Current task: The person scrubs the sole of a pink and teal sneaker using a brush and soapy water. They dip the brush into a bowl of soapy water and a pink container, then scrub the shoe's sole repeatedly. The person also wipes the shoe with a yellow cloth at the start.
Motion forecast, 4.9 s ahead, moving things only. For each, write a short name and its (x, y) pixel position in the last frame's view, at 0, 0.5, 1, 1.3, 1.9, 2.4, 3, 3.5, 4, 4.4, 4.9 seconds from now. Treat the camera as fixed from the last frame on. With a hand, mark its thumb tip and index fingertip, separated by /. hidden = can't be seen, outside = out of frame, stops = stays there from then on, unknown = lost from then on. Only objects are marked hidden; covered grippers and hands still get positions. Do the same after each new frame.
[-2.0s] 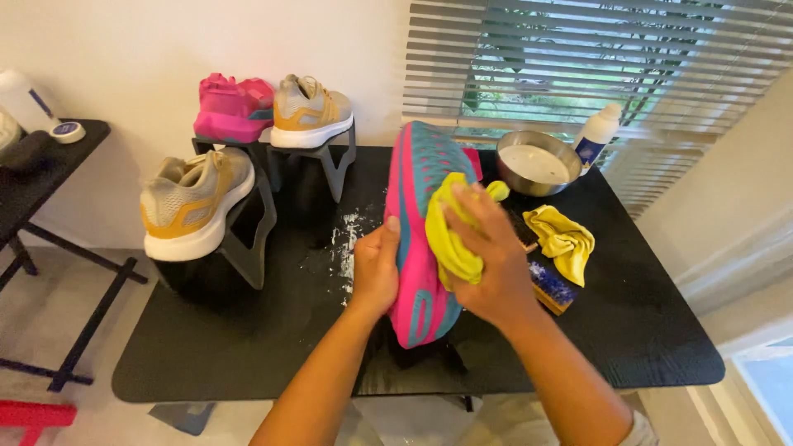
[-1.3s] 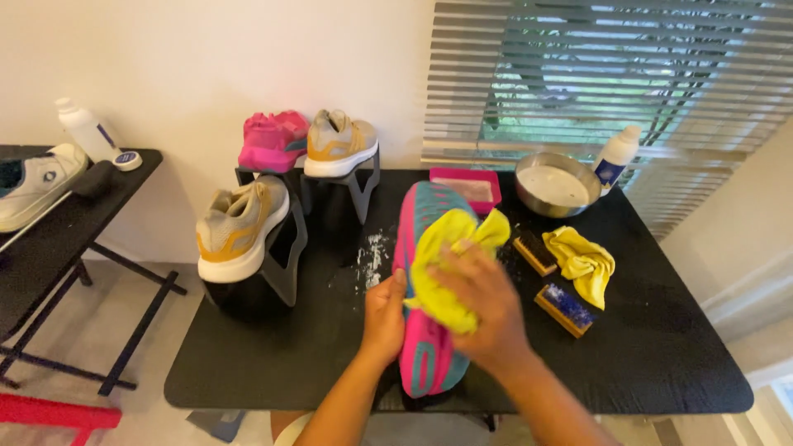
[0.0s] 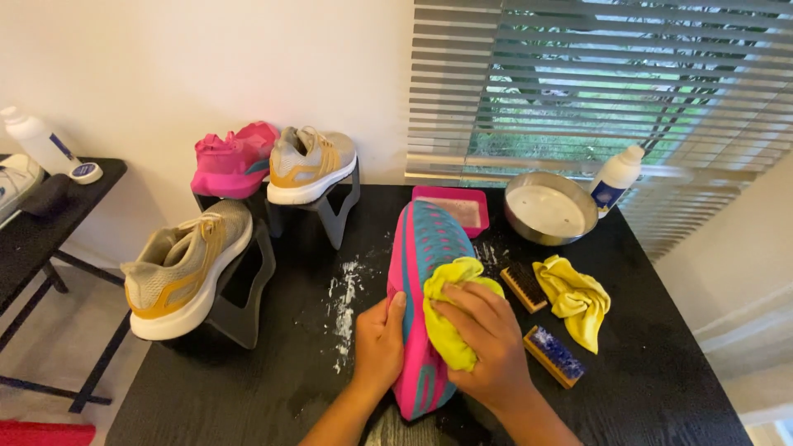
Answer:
pink and teal sneaker: (419, 304) (424, 306) (399, 293) (425, 310) (388, 293) (413, 276) (385, 288) (470, 316) (416, 295) (400, 293) (419, 305)
lime-yellow cloth: (454, 310) (488, 267) (483, 355) (478, 272) (493, 340) (438, 354) (692, 337) (526, 298) (552, 363) (665, 351) (661, 370)
left hand: (401, 297)/(389, 331) (389, 292)/(393, 325) (362, 281)/(377, 312) (395, 293)/(413, 318) (346, 278)/(371, 297) (378, 282)/(381, 313) (341, 281)/(372, 275) (444, 309)/(440, 342) (376, 281)/(395, 306) (359, 280)/(393, 283) (373, 302)/(409, 309)
right hand: (455, 338)/(435, 305) (487, 292)/(489, 252) (501, 348)/(508, 325) (458, 292)/(487, 243) (508, 338)/(516, 308) (444, 390)/(430, 358) (703, 342)/(724, 318) (505, 324)/(524, 288) (595, 350)/(605, 339) (654, 344)/(682, 323) (499, 409)/(491, 335)

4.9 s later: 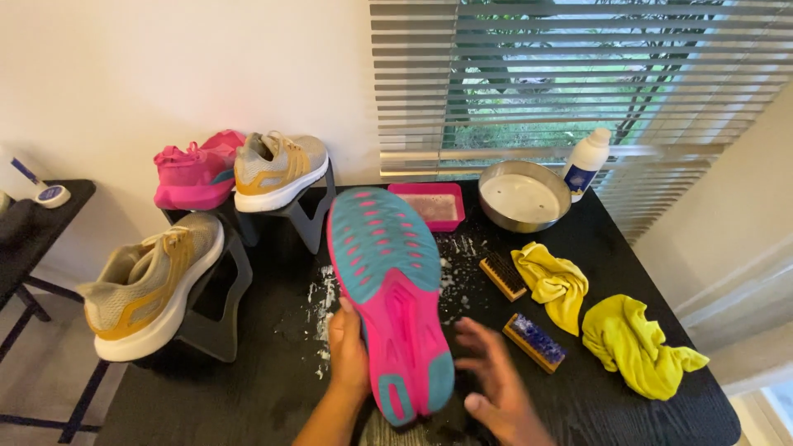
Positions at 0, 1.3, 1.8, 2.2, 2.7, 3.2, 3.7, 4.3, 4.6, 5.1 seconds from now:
pink and teal sneaker: (392, 300) (311, 327) (305, 322) (334, 331) (339, 334) (340, 328) (394, 264) (354, 277) (360, 280) (359, 284)
wooden brush with blue bristles: (534, 342) (534, 342) (534, 342) (534, 342) (534, 342) (534, 342) (534, 342) (564, 253) (530, 169) (510, 181)
left hand: (344, 301)/(382, 305) (315, 345)/(317, 340) (309, 354)/(305, 343) (327, 355)/(331, 345) (331, 361)/(331, 346) (328, 357)/(324, 346) (408, 315)/(364, 306) (381, 310)/(350, 290) (389, 316)/(353, 291) (388, 315)/(350, 295)
right hand: (472, 397)/(465, 325) (501, 398)/(508, 376) (501, 392)/(515, 368) (504, 395)/(515, 373) (506, 398)/(519, 375) (506, 400)/(518, 377) (539, 376)/(581, 348) (595, 236)/(577, 230) (520, 180)/(541, 164) (504, 189)/(523, 172)

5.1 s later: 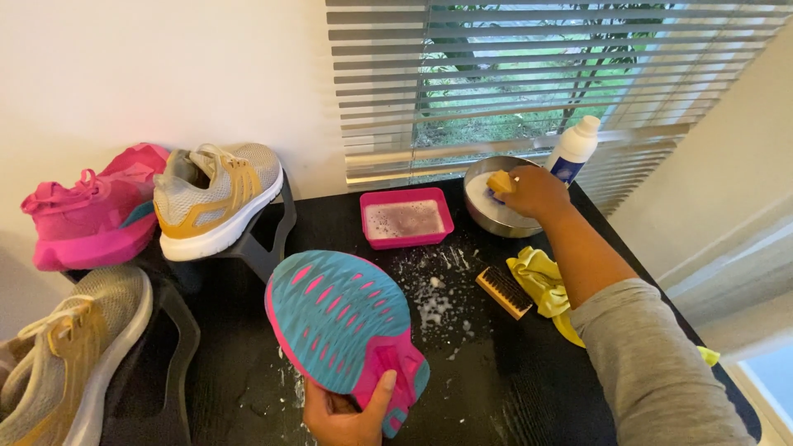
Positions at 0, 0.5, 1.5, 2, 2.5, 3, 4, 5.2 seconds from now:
wooden brush with blue bristles: (501, 185) (510, 188) (505, 188) (517, 184) (506, 196) (528, 174) (523, 174) (505, 194)
left hand: (389, 371)/(336, 349) (395, 371)/(332, 346) (395, 372)/(337, 345) (397, 374)/(340, 348) (395, 370)/(337, 342) (396, 372)/(335, 342) (398, 373)/(340, 343) (410, 374)/(341, 335)
right hand: (494, 193)/(510, 173) (506, 201)/(520, 180) (502, 200)/(515, 175) (516, 174)/(519, 175) (502, 212)/(512, 186) (528, 174)/(533, 163) (517, 179)/(535, 155) (504, 208)/(512, 188)

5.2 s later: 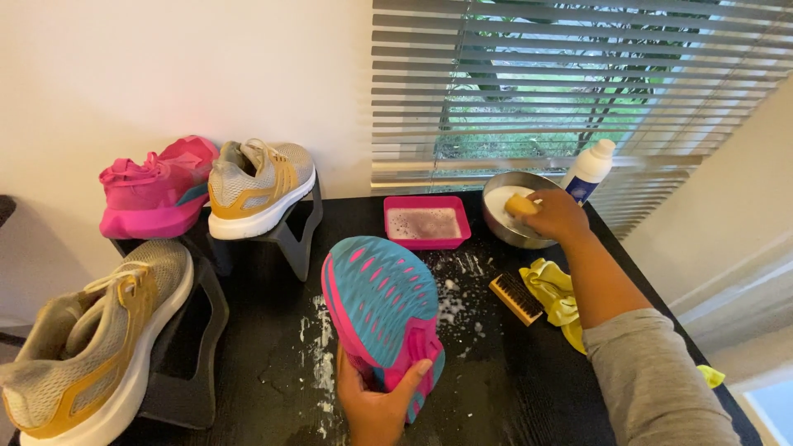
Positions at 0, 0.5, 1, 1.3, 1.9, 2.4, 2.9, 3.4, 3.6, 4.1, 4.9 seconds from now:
pink and teal sneaker: (383, 322) (380, 320) (382, 321) (381, 320) (375, 318) (373, 318) (375, 319) (375, 318) (367, 322) stops
wooden brush with blue bristles: (520, 206) (531, 211) (534, 183) (537, 185) (420, 216) (420, 218) (422, 215) (415, 218) (419, 215) (418, 217) (443, 200)
left hand: (426, 359)/(364, 320) (426, 363)/(364, 322) (429, 362)/(368, 319) (428, 362)/(370, 320) (419, 359)/(365, 323) (413, 355)/(366, 323) (415, 355)/(368, 324) (415, 356)/(364, 321) (407, 359)/(359, 329) (407, 355)/(358, 324) (402, 353)/(354, 317)
right hand: (518, 218)/(527, 201) (528, 223)/(535, 201) (524, 197)/(542, 175) (534, 201)/(546, 175) (422, 230)/(424, 209) (429, 231)/(429, 223) (432, 227)/(429, 221) (428, 226)/(421, 217) (435, 225)/(426, 213) (421, 231)/(425, 211) (442, 215)/(454, 192)

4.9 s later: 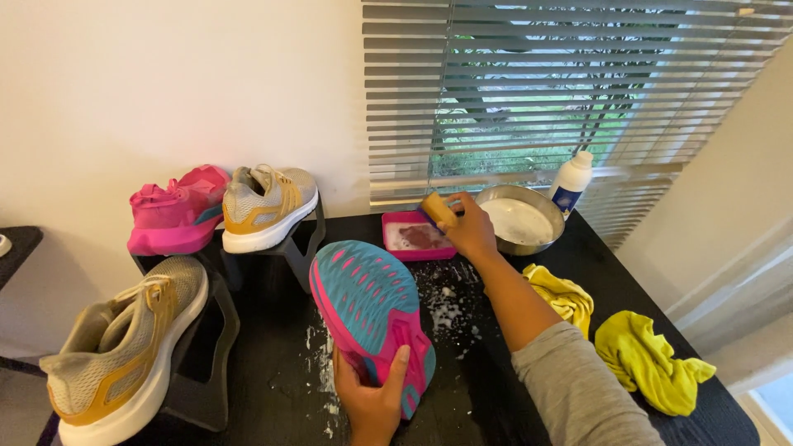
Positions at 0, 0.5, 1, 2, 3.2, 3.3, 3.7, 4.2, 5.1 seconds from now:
pink and teal sneaker: (372, 322) (371, 322) (373, 322) (375, 319) (406, 341) (411, 352) (409, 375) (399, 387) (419, 385)
wooden brush with blue bristles: (439, 212) (436, 213) (425, 206) (436, 221) (473, 274) (473, 280) (466, 285) (460, 299) (471, 310)
left hand: (404, 348)/(359, 317) (403, 348)/(357, 317) (404, 347)/(359, 315) (408, 347)/(357, 317) (410, 367)/(397, 322) (411, 372)/(403, 342) (417, 374)/(405, 331) (414, 370)/(408, 311) (430, 403)/(429, 339)
right hand: (438, 226)/(448, 204) (435, 226)/(447, 204) (430, 214)/(443, 196) (445, 231)/(444, 220) (481, 282)/(481, 259) (484, 289)/(484, 269) (477, 296)/(478, 271) (474, 307)/(465, 275) (464, 322)/(455, 280)

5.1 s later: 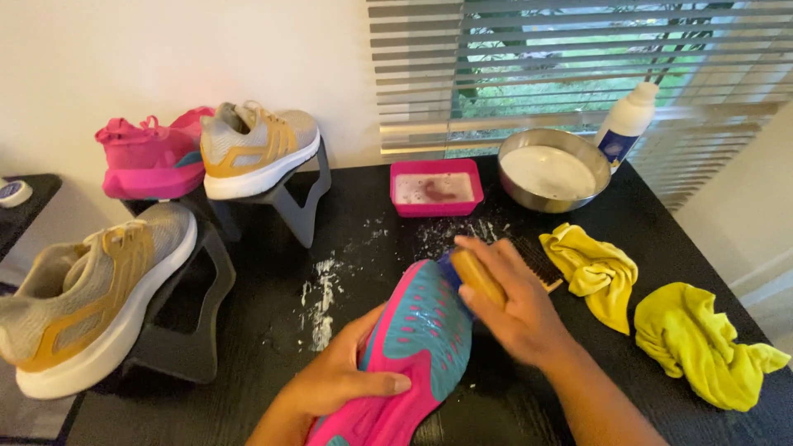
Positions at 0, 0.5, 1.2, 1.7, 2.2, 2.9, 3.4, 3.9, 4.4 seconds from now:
pink and teal sneaker: (403, 362) (391, 367) (382, 367) (383, 377) (376, 383) (380, 377) stops
wooden brush with blue bristles: (472, 278) (431, 333) (425, 329) (450, 285) (437, 310) (442, 295) (432, 312) (449, 290) (444, 310)
left hand: (410, 384)/(421, 308) (415, 380)/(428, 311) (411, 373)/(422, 309) (406, 367)/(416, 311) (406, 368)/(419, 315) (407, 364)/(416, 309) (411, 370)/(423, 309) (407, 366)/(414, 301) (411, 373)/(420, 307)
right hand: (463, 292)/(456, 241) (425, 359)/(405, 319) (423, 354)/(403, 314) (447, 296)/(438, 256) (432, 323)/(426, 279) (435, 307)/(433, 261) (430, 330)/(419, 287) (442, 301)/(436, 258) (439, 320)/(431, 279)

